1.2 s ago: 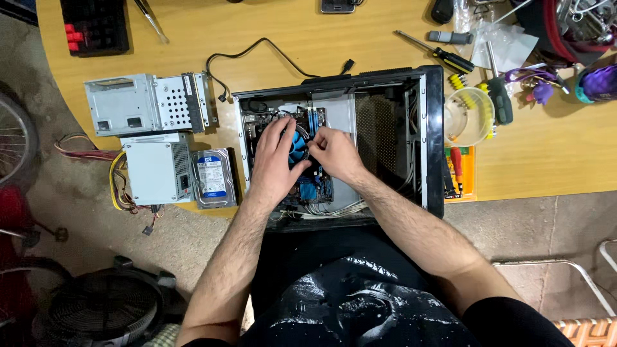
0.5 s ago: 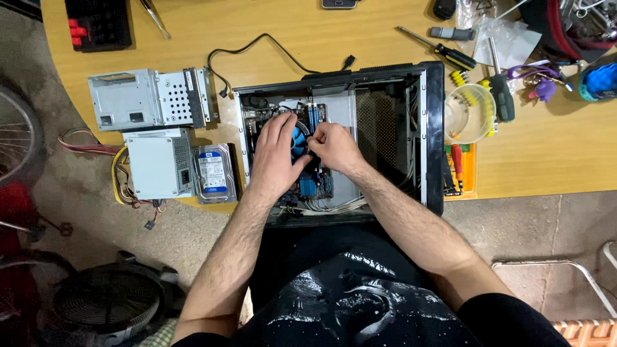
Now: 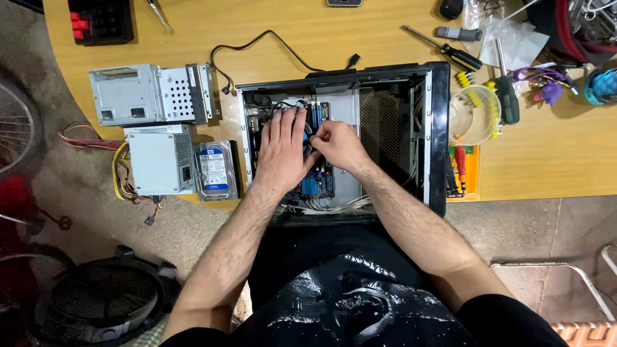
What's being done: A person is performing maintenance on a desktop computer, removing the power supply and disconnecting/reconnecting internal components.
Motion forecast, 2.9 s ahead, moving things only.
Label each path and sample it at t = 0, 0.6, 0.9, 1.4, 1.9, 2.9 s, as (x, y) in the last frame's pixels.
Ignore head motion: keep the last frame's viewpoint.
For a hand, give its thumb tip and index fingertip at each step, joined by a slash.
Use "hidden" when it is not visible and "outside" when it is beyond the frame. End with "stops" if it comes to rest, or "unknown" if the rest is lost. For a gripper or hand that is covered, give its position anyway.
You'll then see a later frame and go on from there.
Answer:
CPU cooler with blue fan: (295, 136) (295, 138) (294, 138) (289, 141) (284, 142) (281, 144)
left hand: (319, 151)/(303, 110) (318, 154)/(303, 110) (312, 166)/(282, 110) (296, 173)/(254, 149) (295, 166)/(257, 142) (289, 156)/(261, 140)
right hand: (316, 139)/(316, 140) (312, 138)/(314, 141) (315, 133)/(314, 139) (301, 173)/(288, 125) (293, 165)/(279, 120) (291, 161)/(274, 126)

